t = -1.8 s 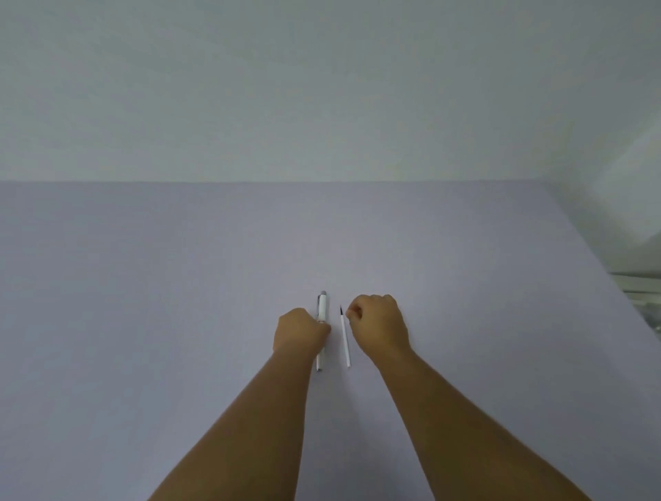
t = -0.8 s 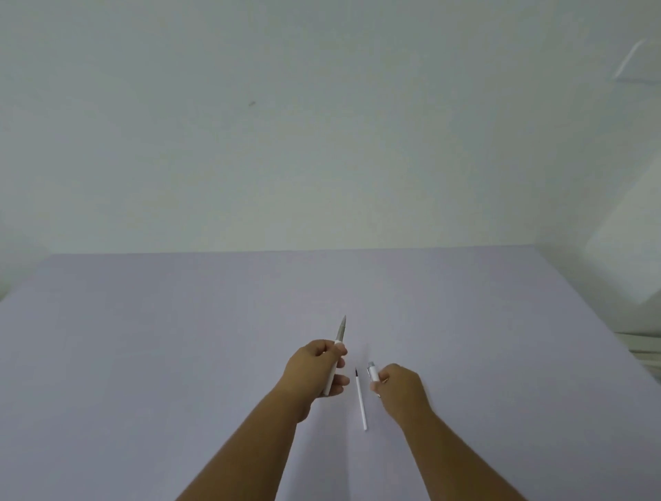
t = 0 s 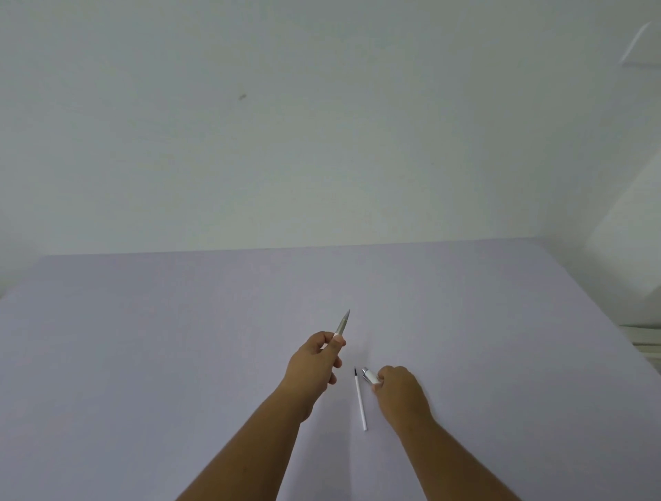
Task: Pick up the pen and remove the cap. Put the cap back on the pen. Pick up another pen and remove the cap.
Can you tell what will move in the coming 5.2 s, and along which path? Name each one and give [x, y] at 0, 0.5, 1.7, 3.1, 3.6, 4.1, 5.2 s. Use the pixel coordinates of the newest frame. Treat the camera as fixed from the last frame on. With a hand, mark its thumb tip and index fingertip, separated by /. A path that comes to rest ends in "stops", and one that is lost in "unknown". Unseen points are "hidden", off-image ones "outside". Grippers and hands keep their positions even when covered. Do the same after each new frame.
white pen barrel: [327, 352] [344, 344] [340, 329] [350, 323] [343, 325] [333, 340] [338, 358]
silver pen tip section: [344, 322] [363, 326] [359, 317] [369, 310] [374, 299] [403, 338] [388, 386]
clear refill with dark ink: hidden hidden hidden hidden [361, 314] [354, 325] [357, 344]
left hand: [337, 334]/[346, 342] [349, 336]/[354, 343] [343, 318]/[351, 338] [350, 317]/[359, 334] [351, 318]/[362, 320] [340, 334]/[353, 336] [344, 351]/[358, 353]
right hand: [376, 378]/[381, 378] [355, 320]/[355, 332] [356, 308]/[351, 307] [365, 308]/[359, 303] [369, 301]/[367, 290] [392, 344]/[389, 337] [390, 362]/[381, 356]

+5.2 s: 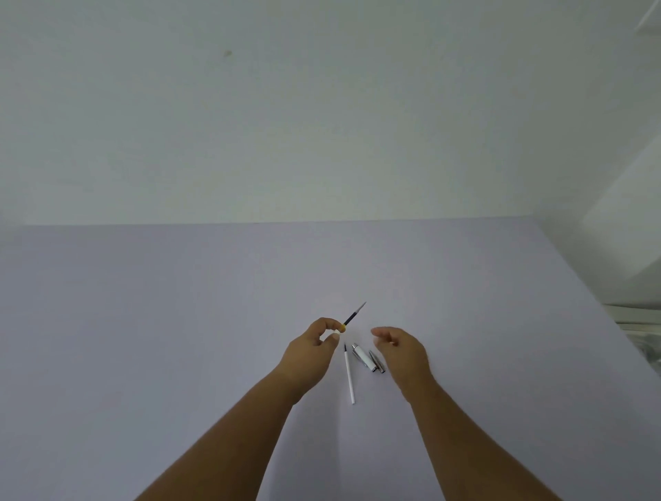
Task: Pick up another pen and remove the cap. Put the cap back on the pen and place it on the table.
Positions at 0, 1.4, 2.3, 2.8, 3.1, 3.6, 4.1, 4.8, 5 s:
white pen barrel: [327, 336] [323, 339] [312, 345] [318, 347] [324, 343] [323, 339] [320, 341] [327, 341] [327, 342]
white ink refill: [349, 375] [349, 375] [352, 318] [347, 325] [338, 332] [338, 327] [334, 330] [342, 331] [342, 333]
silver pen tip section: [377, 362] [377, 362] [377, 362] [377, 362] [377, 362] [377, 362] [377, 363] [368, 306] [370, 307]
clear refill with dark ink: [346, 322] [386, 367] hidden hidden hidden [386, 371] stops
left hand: [333, 328]/[347, 331] [329, 332]/[334, 339] [317, 344]/[322, 342] [325, 343]/[331, 343] [329, 340]/[336, 339] [328, 337]/[339, 331] [323, 341]/[334, 333] [331, 340]/[343, 333] [332, 339]/[344, 333]
right hand: [379, 339]/[371, 333] [387, 351]/[386, 349] [351, 317]/[350, 316] [352, 319]/[348, 318] [358, 310]/[352, 314] [373, 317]/[370, 323] [384, 361]/[383, 362] [366, 306]/[363, 304] [367, 305]/[366, 304]

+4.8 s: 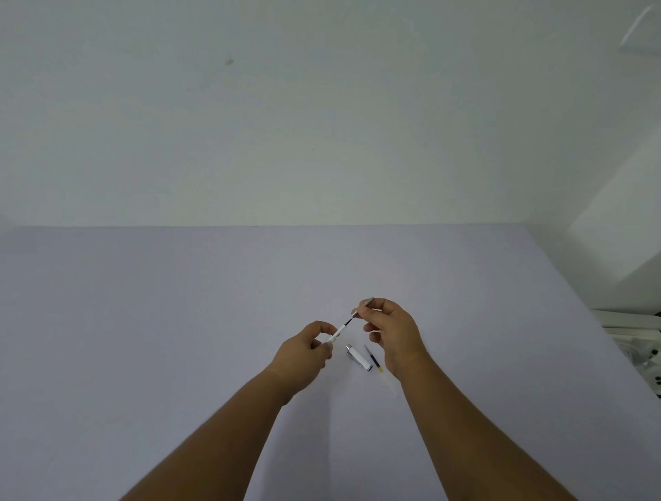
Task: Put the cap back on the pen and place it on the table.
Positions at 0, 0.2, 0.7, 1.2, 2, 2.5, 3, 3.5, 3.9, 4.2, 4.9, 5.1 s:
white pen barrel: [323, 341] [323, 342] [328, 344] [333, 339] [332, 339] [336, 342] [340, 339] [339, 337] [341, 338] [342, 341] [329, 331] [321, 337]
silver pen tip section: [364, 307] [366, 308] [360, 320] [355, 326] [353, 326] [355, 332] [361, 328] [363, 325] [364, 327] [365, 329] [348, 312] [331, 314]
left hand: [327, 340]/[339, 334] [328, 339]/[340, 334] [332, 343]/[337, 342] [334, 340]/[337, 342] [333, 340]/[337, 344] [337, 342]/[341, 346] [340, 339]/[343, 344] [340, 336]/[343, 342] [343, 337]/[346, 343] [344, 339]/[345, 346] [334, 327]/[336, 324] [323, 334]/[330, 332]
right hand: [361, 307]/[359, 306] [362, 306]/[361, 305] [355, 323]/[350, 316] [338, 317]/[349, 331] [350, 319]/[347, 319] [347, 316]/[347, 327] [346, 312]/[351, 331] [351, 315]/[350, 326] [350, 313]/[356, 331] [351, 317]/[355, 332] [366, 297]/[365, 310] [375, 332]/[367, 336]

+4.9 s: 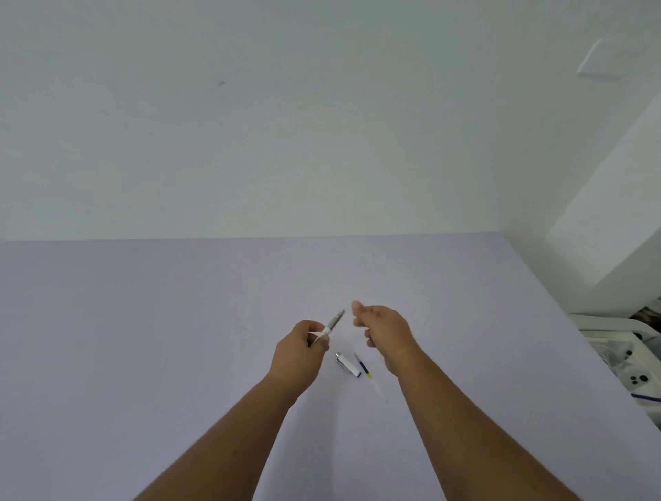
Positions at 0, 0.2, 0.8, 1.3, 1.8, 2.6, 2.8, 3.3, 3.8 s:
white pen barrel: [318, 338] [311, 344] [309, 367] [320, 368] [321, 374] [329, 389] stops
white pen cap with clip: [348, 365] [348, 365] [338, 314] [330, 315] [331, 322] [328, 350] stops
silver pen tip section: [336, 319] [320, 322] [316, 327] hidden hidden hidden hidden hidden hidden
clear refill with dark ink: [370, 376] [370, 376] [370, 376] [370, 376] [370, 376] [366, 369] [360, 368] [349, 372] [346, 371]
left hand: [323, 334]/[325, 331] [313, 341]/[319, 339] [317, 356]/[319, 350] [325, 354]/[330, 350] [326, 356]/[333, 353] [330, 376]/[326, 374] stops
right hand: [353, 304]/[353, 317] [363, 339]/[355, 343] [338, 311]/[333, 317] [327, 315]/[325, 314] [328, 320]/[323, 321] [373, 371]/[370, 367] [365, 370]/[362, 367] [353, 375]/[352, 373] [348, 375]/[350, 373]

